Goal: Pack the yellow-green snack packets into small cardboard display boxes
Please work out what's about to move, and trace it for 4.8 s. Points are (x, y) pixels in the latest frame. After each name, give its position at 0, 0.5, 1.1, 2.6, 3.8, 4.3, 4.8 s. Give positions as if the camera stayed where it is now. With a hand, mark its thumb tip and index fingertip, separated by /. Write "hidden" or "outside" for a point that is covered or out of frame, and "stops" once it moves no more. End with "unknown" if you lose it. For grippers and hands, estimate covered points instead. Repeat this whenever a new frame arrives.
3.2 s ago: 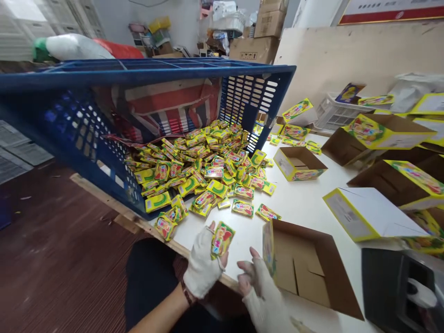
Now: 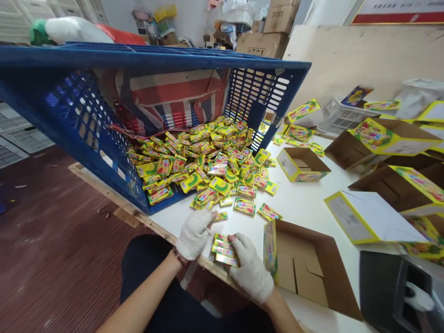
stack of yellow-green snack packets: (225, 250) (229, 251) (282, 282) (271, 264) (267, 261) (269, 257) (269, 257)
stack of yellow-green snack packets: hidden hidden hidden hidden (206, 200) (229, 228) (209, 228)
left hand: (212, 223)/(213, 220) (220, 212)/(228, 212) (265, 286)/(272, 242) (260, 293)/(267, 299) (205, 204)/(202, 198) (205, 225)/(204, 212) (203, 221)/(207, 214)
right hand: (234, 262)/(230, 236) (235, 265)/(233, 234) (272, 276)/(273, 280) (271, 235)/(267, 235) (270, 276)/(259, 259) (228, 226)/(229, 216) (211, 235)/(211, 233)

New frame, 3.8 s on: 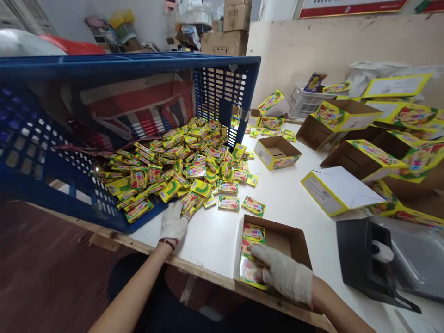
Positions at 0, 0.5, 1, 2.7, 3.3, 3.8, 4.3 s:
stack of yellow-green snack packets: (189, 205) (214, 229) (195, 234) (199, 246) (199, 254) (202, 246) (205, 237)
left hand: (188, 210)/(185, 205) (189, 232)/(187, 219) (189, 228)/(192, 219) (194, 220)/(194, 227) (228, 216)/(225, 205) (191, 217)/(201, 214) (199, 236)/(206, 228)
right hand: (257, 268)/(247, 253) (213, 228)/(213, 217) (197, 241)/(197, 239) (204, 251)/(198, 236) (206, 264)/(199, 237) (206, 262)/(196, 226) (209, 256)/(205, 253)

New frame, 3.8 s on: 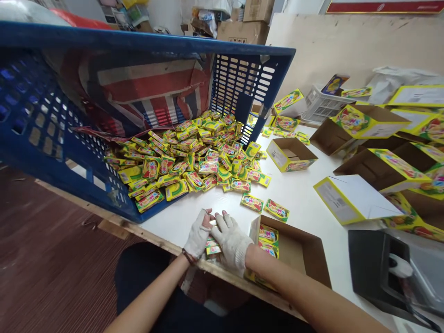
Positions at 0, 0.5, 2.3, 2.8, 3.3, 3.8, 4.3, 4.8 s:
stack of yellow-green snack packets: (213, 242) (217, 234) (229, 237) (282, 253) (275, 239) (289, 252) (291, 250) (299, 266)
left hand: (205, 212)/(212, 210) (211, 233)/(218, 224) (221, 230)/(223, 221) (294, 258)/(286, 241) (283, 246)/(266, 222) (296, 257)/(274, 234) (297, 248)/(284, 236) (309, 277)/(290, 246)
right hand: (217, 259)/(207, 222) (222, 253)/(217, 250) (271, 228)/(267, 229) (296, 235)/(285, 221) (329, 277)/(319, 272) (297, 272)/(299, 268) unknown

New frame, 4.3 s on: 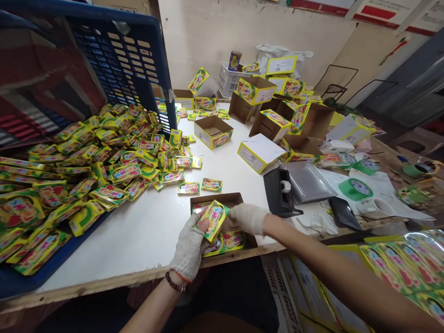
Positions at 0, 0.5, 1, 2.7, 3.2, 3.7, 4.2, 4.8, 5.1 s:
stack of yellow-green snack packets: (213, 220) (224, 228) (234, 209) hidden (210, 215) (214, 226) (211, 226) (205, 228) (205, 228)
left hand: (212, 217)/(210, 211) (226, 235)/(217, 215) (204, 216)/(204, 212) unknown

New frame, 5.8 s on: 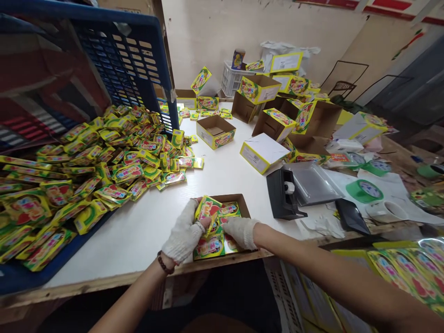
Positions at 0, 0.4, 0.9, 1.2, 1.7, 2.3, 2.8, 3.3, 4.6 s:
yellow-green snack packet: (207, 212) (217, 205) (225, 218) (229, 225) (231, 223) hidden hidden hidden hidden
yellow-green snack packet: hidden (176, 177) (177, 178) (177, 178) (208, 195) (224, 212) (226, 211) hidden hidden
yellow-green snack packet: hidden hidden hidden hidden hidden hidden (159, 181) (154, 181) (165, 227)
yellow-green snack packet: hidden hidden hidden hidden (187, 163) (187, 163) (187, 163) (184, 154) (205, 225)
left hand: (209, 217)/(206, 202) (217, 207)/(215, 200) (177, 186)/(179, 181) (173, 185)/(173, 178) (210, 202)/(196, 185) (226, 240)/(219, 237) (206, 205)/(208, 207) (172, 204)/(173, 196) (163, 218)/(167, 216)
right hand: (234, 245)/(225, 236) (233, 208)/(231, 201) unknown

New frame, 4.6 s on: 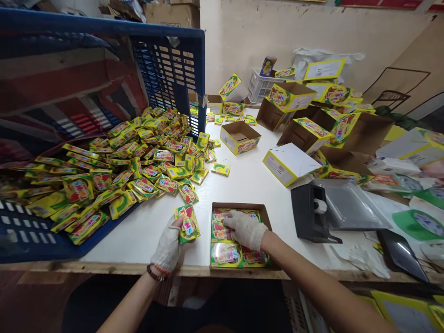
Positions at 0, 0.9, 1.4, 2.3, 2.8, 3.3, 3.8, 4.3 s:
yellow-green snack packet: (187, 224) (222, 214) (209, 215) stops
yellow-green snack packet: (188, 192) (182, 187) (203, 201) (255, 236) (235, 255) stops
yellow-green snack packet: hidden hidden hidden hidden (164, 185) (176, 186) (236, 223) (232, 221)
yellow-green snack packet: hidden hidden hidden hidden (141, 189) (142, 190) (143, 191) (186, 199)
left hand: (186, 215)/(188, 213) (190, 197)/(198, 191) unknown
right hand: (227, 236)/(224, 228) (228, 208)/(225, 211) (239, 212)/(231, 209) (254, 235)/(250, 230) (245, 260)/(237, 249) (231, 240)/(225, 232) (239, 221)/(233, 218) (227, 225)/(224, 217)

